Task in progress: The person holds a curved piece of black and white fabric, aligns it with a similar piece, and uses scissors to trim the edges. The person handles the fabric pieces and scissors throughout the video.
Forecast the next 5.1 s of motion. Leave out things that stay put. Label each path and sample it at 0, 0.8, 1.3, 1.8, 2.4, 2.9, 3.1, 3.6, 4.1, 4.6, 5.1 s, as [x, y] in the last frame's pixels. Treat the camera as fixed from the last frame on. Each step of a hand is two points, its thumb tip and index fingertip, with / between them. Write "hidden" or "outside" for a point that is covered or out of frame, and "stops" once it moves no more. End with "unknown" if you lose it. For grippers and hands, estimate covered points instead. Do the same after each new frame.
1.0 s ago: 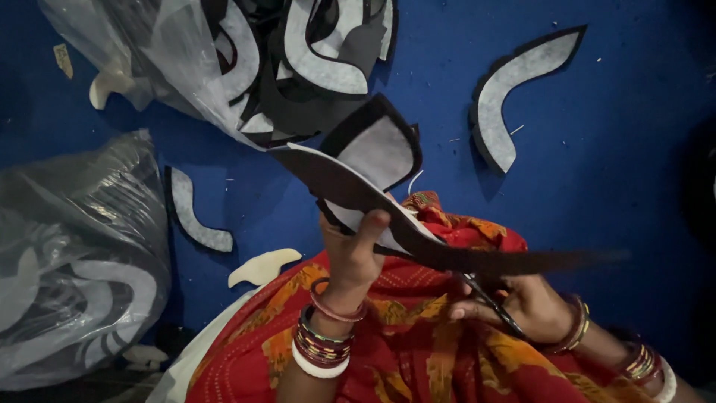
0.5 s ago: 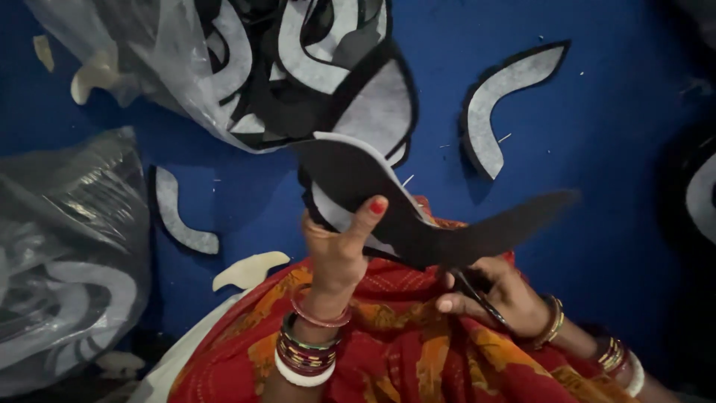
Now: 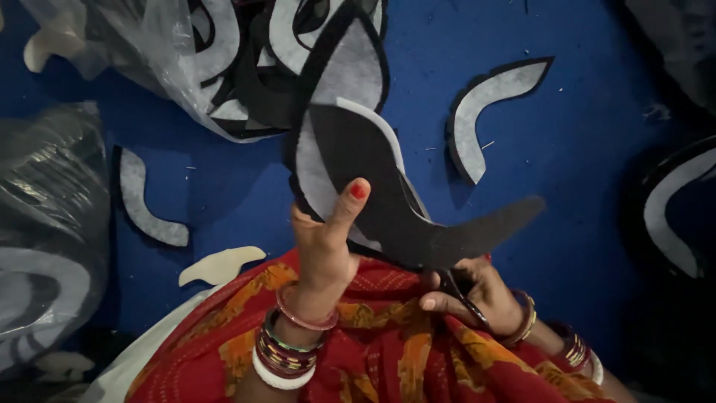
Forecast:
left hand: [363, 188]/[364, 180] [370, 193]/[369, 197] [375, 193]/[377, 201] [345, 189]/[347, 182] [351, 181]/[353, 182] [375, 193]/[372, 205] [372, 194]/[366, 207] [380, 198]/[367, 215] [383, 201]/[367, 220] [373, 210]/[365, 200] [372, 210]/[368, 189]
right hand: [424, 299]/[441, 294] [424, 302]/[434, 290] [432, 302]/[431, 276] [445, 308]/[440, 291] [453, 309]/[444, 281] [440, 296]/[444, 280] [438, 291]/[445, 279] [441, 288]/[449, 274] [437, 295]/[455, 286] [441, 293]/[454, 278] [442, 300]/[462, 287]

